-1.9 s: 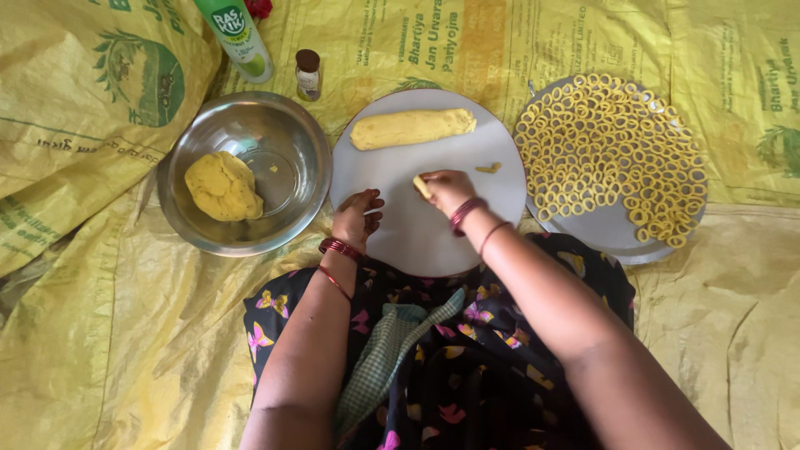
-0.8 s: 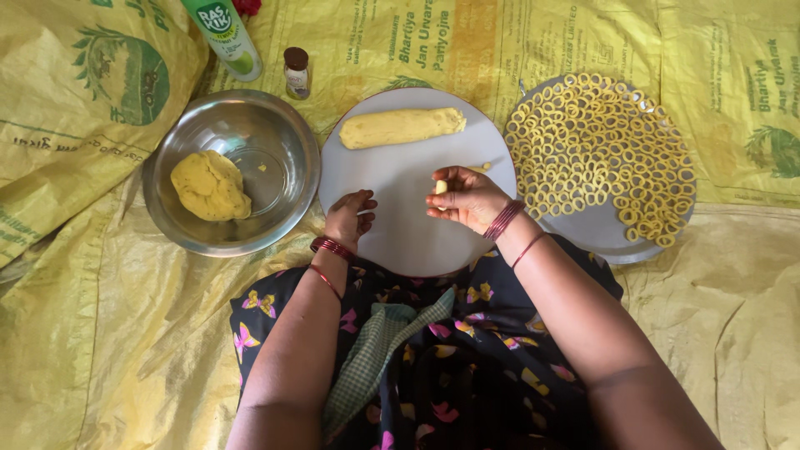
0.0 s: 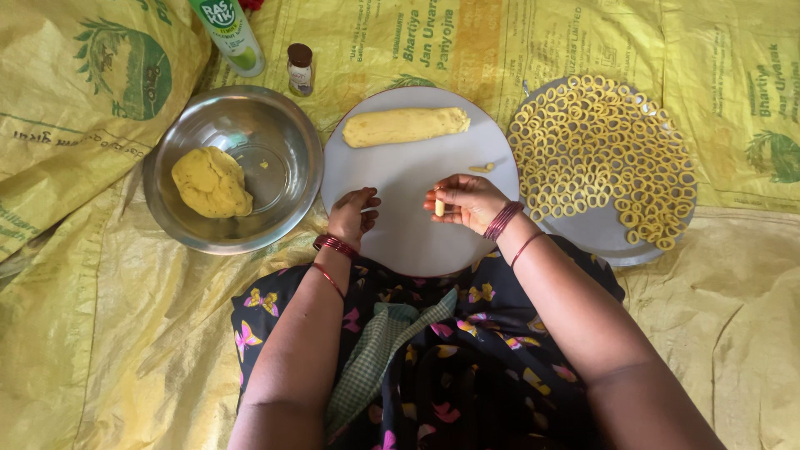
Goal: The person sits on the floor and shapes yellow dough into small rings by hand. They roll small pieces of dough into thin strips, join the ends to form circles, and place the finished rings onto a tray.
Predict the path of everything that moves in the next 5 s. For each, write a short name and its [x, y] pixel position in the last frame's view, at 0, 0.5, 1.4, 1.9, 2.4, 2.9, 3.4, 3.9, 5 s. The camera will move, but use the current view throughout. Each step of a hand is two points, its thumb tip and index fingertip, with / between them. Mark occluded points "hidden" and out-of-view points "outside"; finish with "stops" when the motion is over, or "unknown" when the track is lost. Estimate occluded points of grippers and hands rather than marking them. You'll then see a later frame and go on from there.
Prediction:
thin yellow dough strip: [440, 204] [441, 202] [444, 202] [441, 199] [440, 192] [445, 192] [436, 188] [432, 193] hidden
right hand: [445, 192]/[439, 188] [447, 189]/[430, 184] [446, 199]/[437, 184] [442, 196]/[439, 179] [446, 196]/[441, 173] [448, 191]/[438, 176] [444, 197]/[437, 172] [437, 206]/[437, 179] [427, 204]/[454, 167]

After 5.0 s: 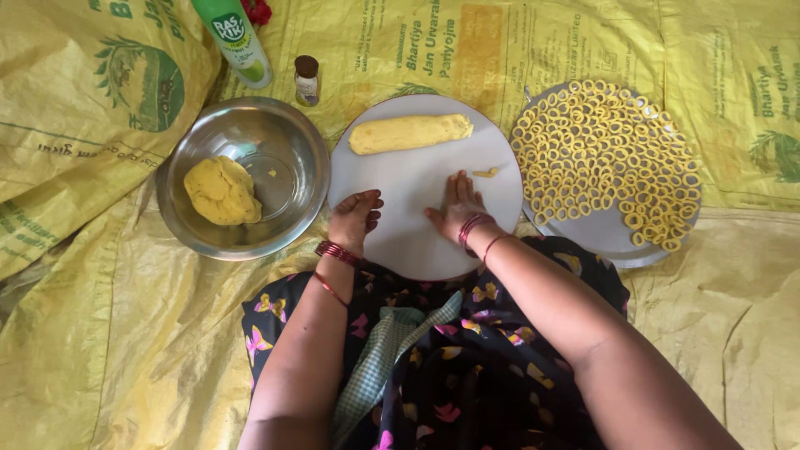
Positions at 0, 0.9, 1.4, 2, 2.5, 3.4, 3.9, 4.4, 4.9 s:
left hand: [373, 195]/[379, 196] [343, 221]/[305, 177] [343, 217]/[316, 169] [344, 214]/[324, 169] [359, 204]/[352, 204] [348, 204]/[350, 187] stops
right hand: [427, 210]/[454, 173] [405, 224]/[419, 180] [399, 233]/[411, 186] [407, 227]/[420, 179] [392, 250]/[396, 201] [400, 239]/[403, 188] [413, 228]/[424, 178] [441, 186]/[432, 180] [421, 207]/[420, 199]

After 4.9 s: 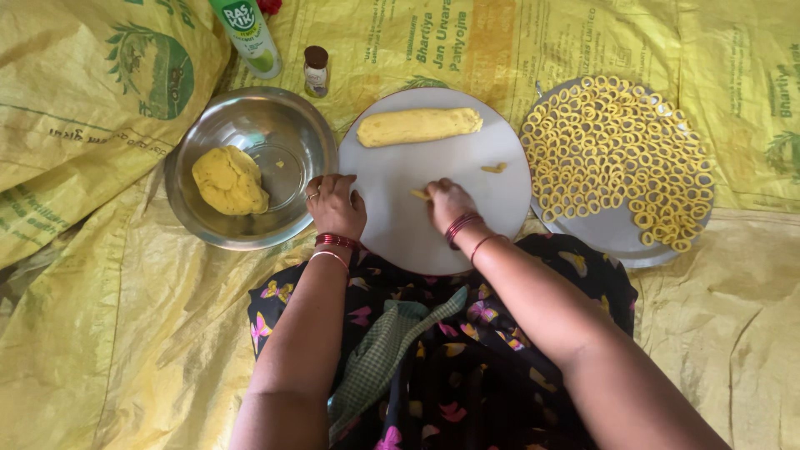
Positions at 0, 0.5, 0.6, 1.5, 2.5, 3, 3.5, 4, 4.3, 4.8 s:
thick yellow dough log: [419, 126] [419, 126] [419, 126] [419, 126] [419, 126] [419, 126] [419, 126] [419, 126] [423, 121] [436, 98]
thin yellow dough strip: [424, 195] [438, 193] [437, 193] [440, 202] hidden hidden hidden [450, 216] stops
left hand: [353, 195]/[354, 179] [299, 180]/[293, 168] [291, 178]/[282, 166] [310, 131]/[302, 113] [331, 129]/[317, 113] [331, 128]/[321, 112] stops
right hand: [429, 201]/[428, 193] [429, 219]/[442, 177] [414, 244]/[435, 196] [420, 219]/[451, 185] [441, 201]/[471, 164] [449, 169]/[486, 138] [449, 168]/[482, 132] [444, 166]/[438, 111] [444, 163]/[433, 126] [453, 135]/[450, 95]

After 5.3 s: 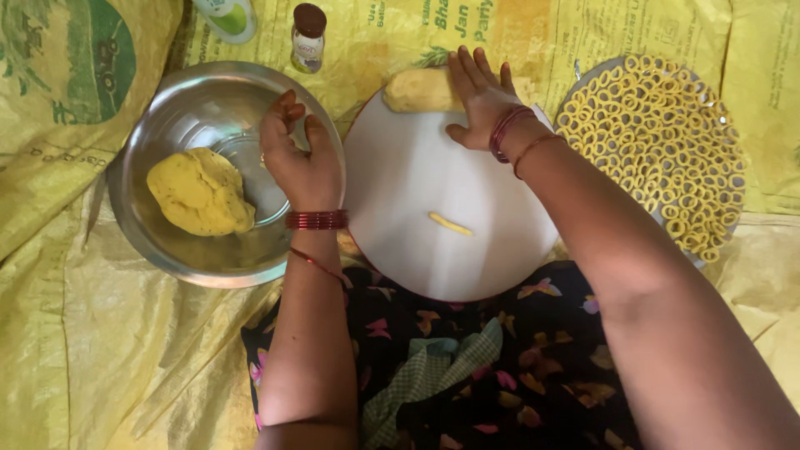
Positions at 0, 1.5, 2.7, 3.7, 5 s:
thin yellow dough strip: [450, 224] hidden [425, 201] [420, 190] [412, 151]
left hand: [311, 119]/[292, 95] [312, 120]/[295, 93] [326, 139]/[315, 110] [308, 163]/[295, 135] [368, 190]/[360, 162]
right hand: [451, 132]/[453, 55] [417, 175]/[454, 134] [399, 259]/[416, 208] [402, 239]/[429, 189] [400, 186]/[422, 135]

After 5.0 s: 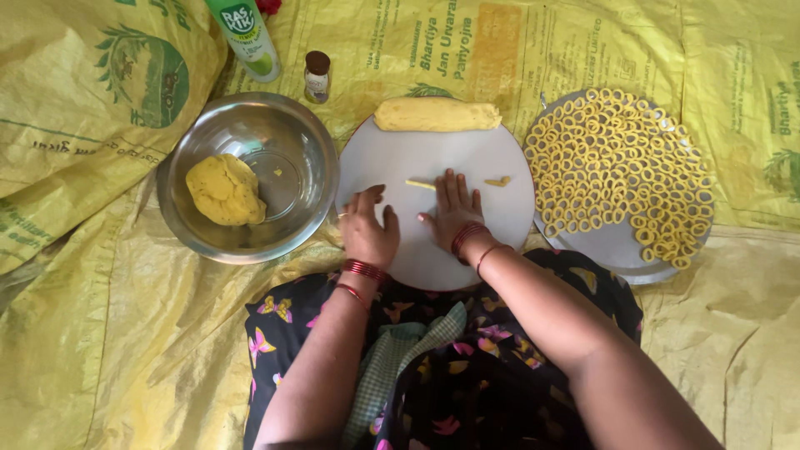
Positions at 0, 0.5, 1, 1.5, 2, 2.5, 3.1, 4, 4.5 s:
thin yellow dough strip: [431, 186] [433, 209] [431, 211] [441, 192] [435, 187] [403, 196] [409, 195] stops
left hand: [387, 210]/[381, 187] [363, 203]/[359, 180] [357, 203]/[354, 180] [359, 201]/[357, 183] [366, 202]/[367, 184] stops
right hand: [420, 215]/[441, 174] [433, 224]/[446, 184] [430, 258]/[448, 215] [440, 256]/[448, 217] [451, 222]/[452, 216] [424, 218]/[406, 191] [424, 255]/[447, 209] [420, 237]/[448, 198] [427, 224]/[457, 187]

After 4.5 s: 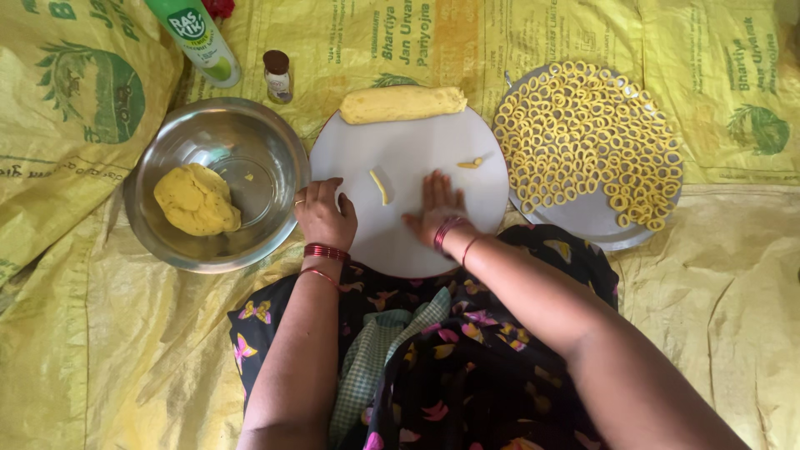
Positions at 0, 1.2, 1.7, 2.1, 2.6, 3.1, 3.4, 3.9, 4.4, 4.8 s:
right hand: [403, 215]/[429, 175] [385, 238]/[405, 192] [394, 229]/[412, 184] [416, 213]/[442, 170] [447, 189]/[464, 161] [391, 230]/[408, 185] [407, 214]/[427, 169] [412, 208]/[436, 166] [416, 207]/[437, 166] [406, 213]/[426, 169]

